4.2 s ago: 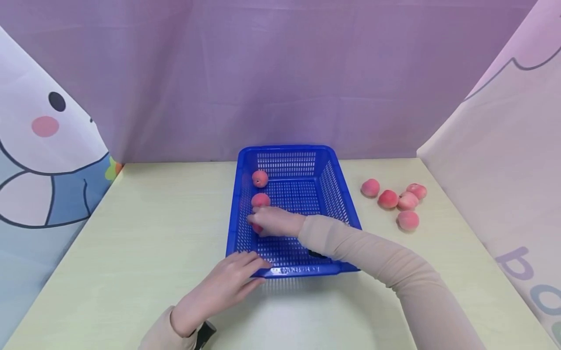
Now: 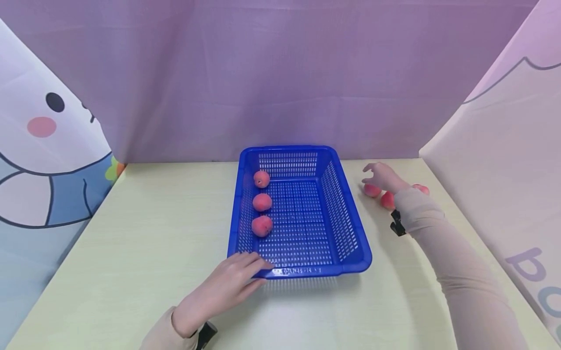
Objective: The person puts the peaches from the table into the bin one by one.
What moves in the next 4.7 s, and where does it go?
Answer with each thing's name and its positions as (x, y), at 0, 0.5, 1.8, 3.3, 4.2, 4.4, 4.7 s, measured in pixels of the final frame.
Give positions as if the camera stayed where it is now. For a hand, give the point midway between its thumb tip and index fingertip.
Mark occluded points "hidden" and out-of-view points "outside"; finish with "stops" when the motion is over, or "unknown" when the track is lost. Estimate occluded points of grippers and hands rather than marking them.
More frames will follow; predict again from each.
pink peach: (373, 190) (373, 190) (371, 188) (371, 168) (362, 157) (357, 155) (350, 153)
right hand: (362, 176) (363, 182) (363, 188) (365, 169) (356, 159) (351, 156) (345, 155)

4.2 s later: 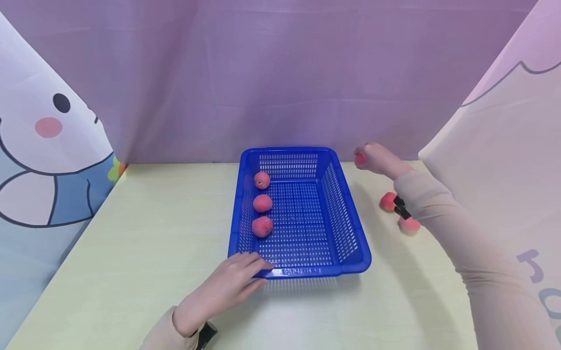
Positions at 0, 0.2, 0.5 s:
pink peach: (362, 158) (357, 156) (349, 154)
right hand: (355, 160) (351, 158) (345, 156)

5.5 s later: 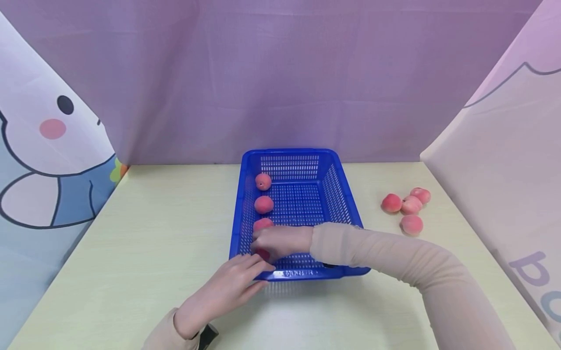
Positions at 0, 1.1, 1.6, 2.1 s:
right hand: (258, 262) (255, 263) (257, 254) (268, 226)

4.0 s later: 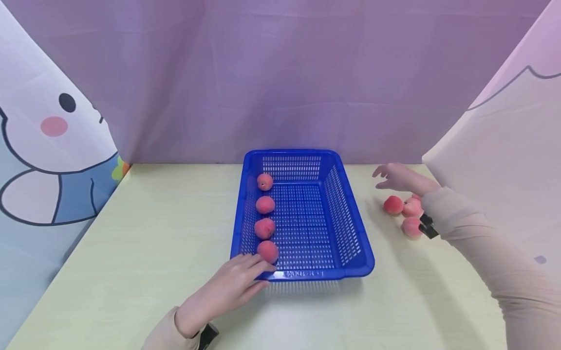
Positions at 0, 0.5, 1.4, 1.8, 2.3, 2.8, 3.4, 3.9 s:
reddish-pink peach: (394, 205) (394, 205) (394, 205) (393, 205) (392, 204) (389, 195) (382, 181) (373, 165)
right hand: (374, 183) (382, 194) (385, 203) (385, 205) (385, 205) (382, 198) (376, 182) (369, 168)

